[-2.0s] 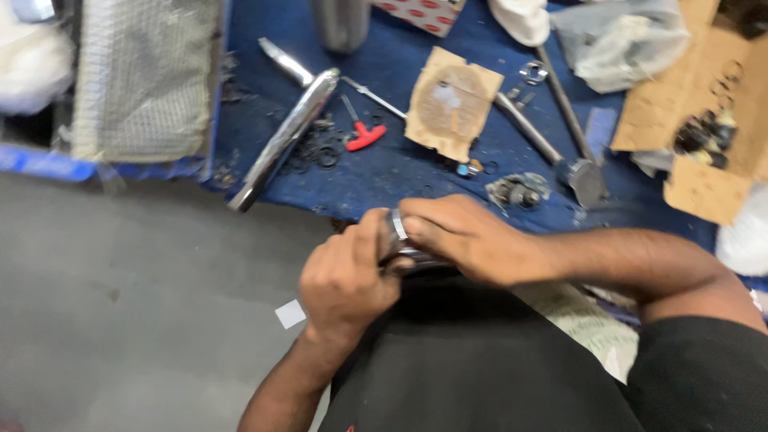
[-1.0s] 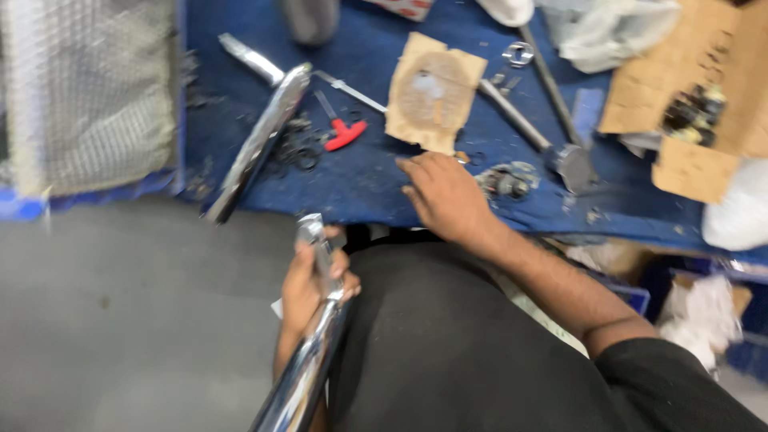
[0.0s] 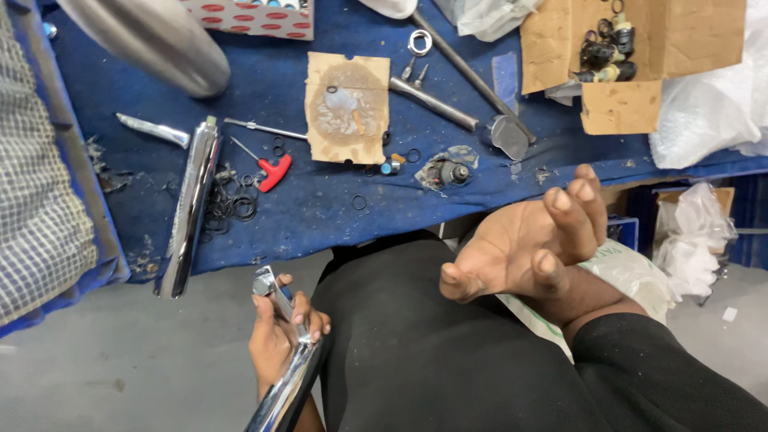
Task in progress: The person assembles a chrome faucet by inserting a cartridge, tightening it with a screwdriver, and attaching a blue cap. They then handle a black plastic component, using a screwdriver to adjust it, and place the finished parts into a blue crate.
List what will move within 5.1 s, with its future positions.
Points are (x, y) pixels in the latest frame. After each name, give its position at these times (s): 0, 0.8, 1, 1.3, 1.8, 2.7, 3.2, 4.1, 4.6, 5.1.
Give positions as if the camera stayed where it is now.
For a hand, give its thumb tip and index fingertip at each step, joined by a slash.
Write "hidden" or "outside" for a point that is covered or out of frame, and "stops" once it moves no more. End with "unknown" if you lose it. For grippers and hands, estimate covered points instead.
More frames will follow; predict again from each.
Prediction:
tall chrome faucet: (293, 378) (381, 329) (374, 338) (384, 367) (383, 403) (334, 361) (374, 400) (312, 340) (172, 309) outside
left hand: (253, 298)/(289, 279) (249, 284)/(223, 245) (295, 294)/(228, 262) (313, 318)/(246, 283) (313, 345)/(255, 290) (276, 314)/(205, 283) (301, 346)/(223, 316) (253, 419)/outside outside outside
right hand: (459, 269)/(550, 260) (381, 213)/(362, 202) (330, 287)/(311, 251) (315, 312)/(303, 287) (319, 283)/(315, 316) (295, 286)/(276, 243) (296, 323)/(305, 264) (284, 242)/(273, 211) (258, 256)/(231, 216) (221, 240)/(205, 211)

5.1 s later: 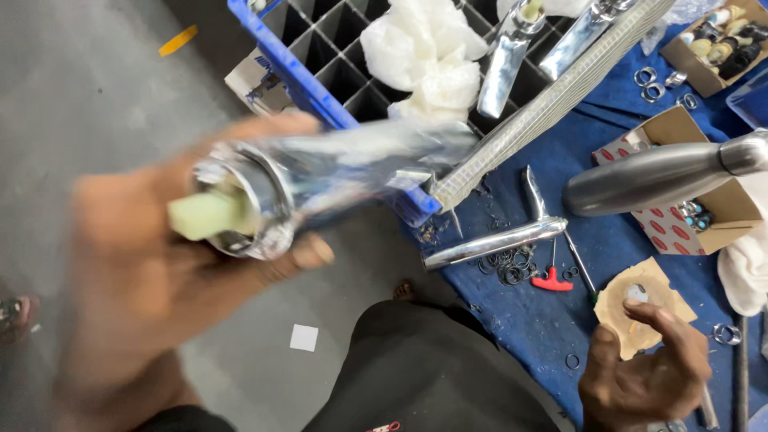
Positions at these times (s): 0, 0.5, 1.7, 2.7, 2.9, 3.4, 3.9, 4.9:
tall chrome faucet: (324, 178) (391, 136) (420, 142) (420, 142) (420, 142) hidden hidden hidden
tall chrome faucet: (506, 240) (506, 240) (547, 261) outside outside outside outside (547, 405)
left hand: (328, 250)/(293, 140) (384, 172)/(398, 98) (550, 288)/(555, 259) outside outside outside outside (580, 369)/(589, 367)
right hand: (607, 324)/(656, 322) (583, 300)/(607, 289) (608, 409)/(635, 394) outside outside outside outside outside

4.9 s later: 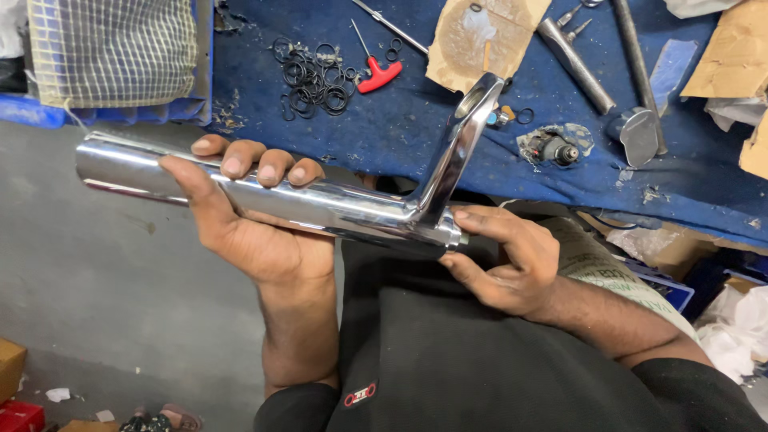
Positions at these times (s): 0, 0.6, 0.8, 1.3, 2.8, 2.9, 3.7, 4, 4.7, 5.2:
tall chrome faucet: (318, 206) (343, 266) (354, 282) (336, 233) (348, 232) (360, 239) (397, 237) (396, 232) (428, 263) (433, 269)
left hand: (163, 175)/(210, 159) (329, 358)/(266, 318) (258, 407)/(237, 374) (210, 186)/(263, 164) (251, 167)/(291, 142) (289, 150)/(336, 149) (394, 182)/(431, 199) (403, 188)/(424, 206) (428, 305)/(433, 232) (446, 300)/(437, 270)
right hand: (445, 256)/(466, 214) (483, 226)/(483, 165) (512, 251)/(491, 202) (564, 195)/(499, 202) (565, 196)/(488, 207) (503, 235)/(463, 205) (434, 193)/(420, 169) (426, 176)/(411, 154) (400, 191)/(370, 196) (393, 189)/(390, 149)

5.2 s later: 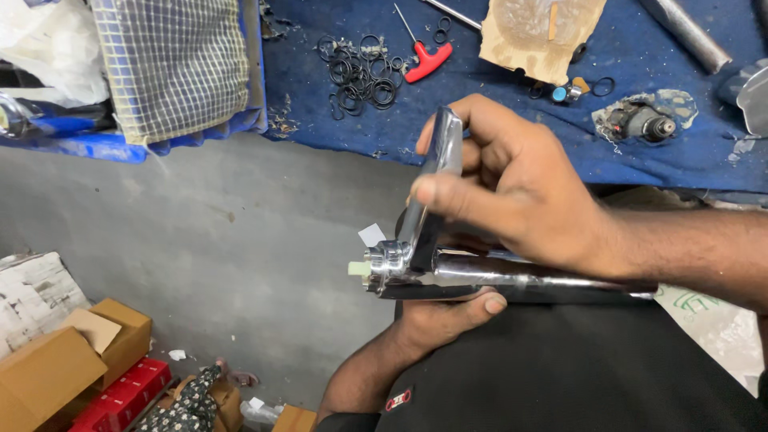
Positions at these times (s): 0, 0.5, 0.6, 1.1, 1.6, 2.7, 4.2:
tall chrome faucet: (480, 276) (483, 292) (482, 290) (483, 289) (496, 285) (461, 277) (386, 184)
left hand: (498, 304)/(487, 273) (498, 330)/(497, 269) (496, 328)/(492, 267) (499, 325)/(497, 269) (484, 309)/(488, 257) (414, 252)/(468, 237) (430, 165)/(393, 115)
right hand: (429, 199)/(425, 155) (486, 113)/(438, 170) (486, 127)/(433, 157) (485, 166)/(457, 151) (455, 164)/(433, 132) (484, 91)/(464, 102) (515, 113)/(508, 125)

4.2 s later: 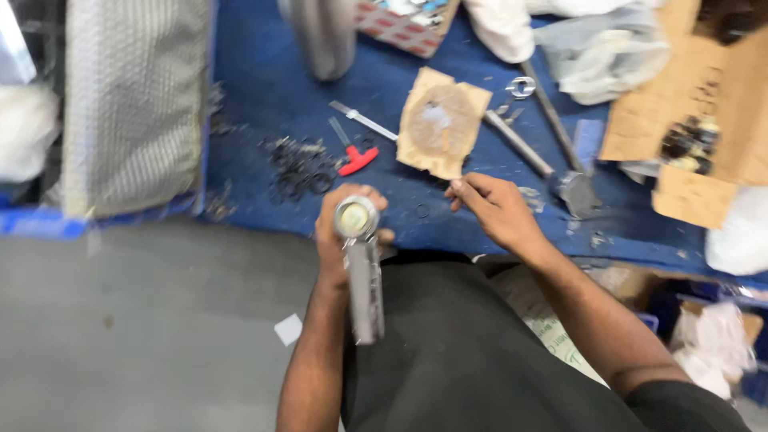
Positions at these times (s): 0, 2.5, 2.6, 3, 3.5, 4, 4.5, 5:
tall chrome faucet: (359, 246) (352, 376) (345, 381) (290, 370) (310, 380) (340, 407) (351, 415) (336, 416)
left hand: (397, 228)/(362, 188) (294, 282)/(345, 266) (293, 281)/(345, 268) (316, 253)/(378, 237) (375, 351)/(364, 332) (382, 407)/(365, 390) outside/(377, 407) outside/(365, 414)

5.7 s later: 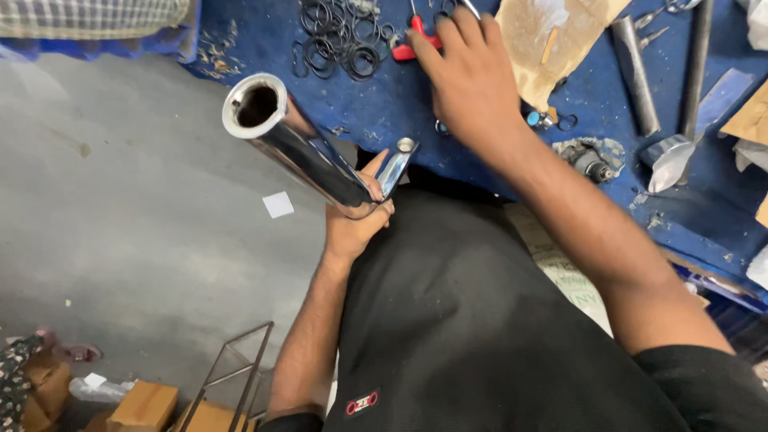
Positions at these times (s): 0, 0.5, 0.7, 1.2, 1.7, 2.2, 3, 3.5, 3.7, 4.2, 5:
tall chrome faucet: (322, 162) (366, 202) (376, 255) (407, 259) (374, 269) (291, 223) (302, 226) (306, 230) (311, 232) (301, 227) (305, 186)
red T-handle hex key: (416, 42) (469, 191) (442, 208) (425, 226) (443, 220) (477, 210) (486, 190) (487, 188) (493, 196) (479, 217) (505, 202)
left hand: (391, 205)/(378, 192) (412, 217)/(398, 158) (415, 216)/(412, 206) (424, 207)/(418, 206) (408, 221)/(403, 220) (383, 212)/(372, 207) (385, 199)/(373, 192) stops
right hand: (440, 61)/(420, 35) (457, 183)/(459, 162) (448, 196)/(447, 172) (439, 198)/(436, 157) (433, 170)/(429, 153) (432, 159)/(427, 151) (431, 154)/(423, 142) (432, 149)/(427, 139) (438, 151)/(431, 139) (438, 152)/(431, 141) (443, 150)/(438, 140)

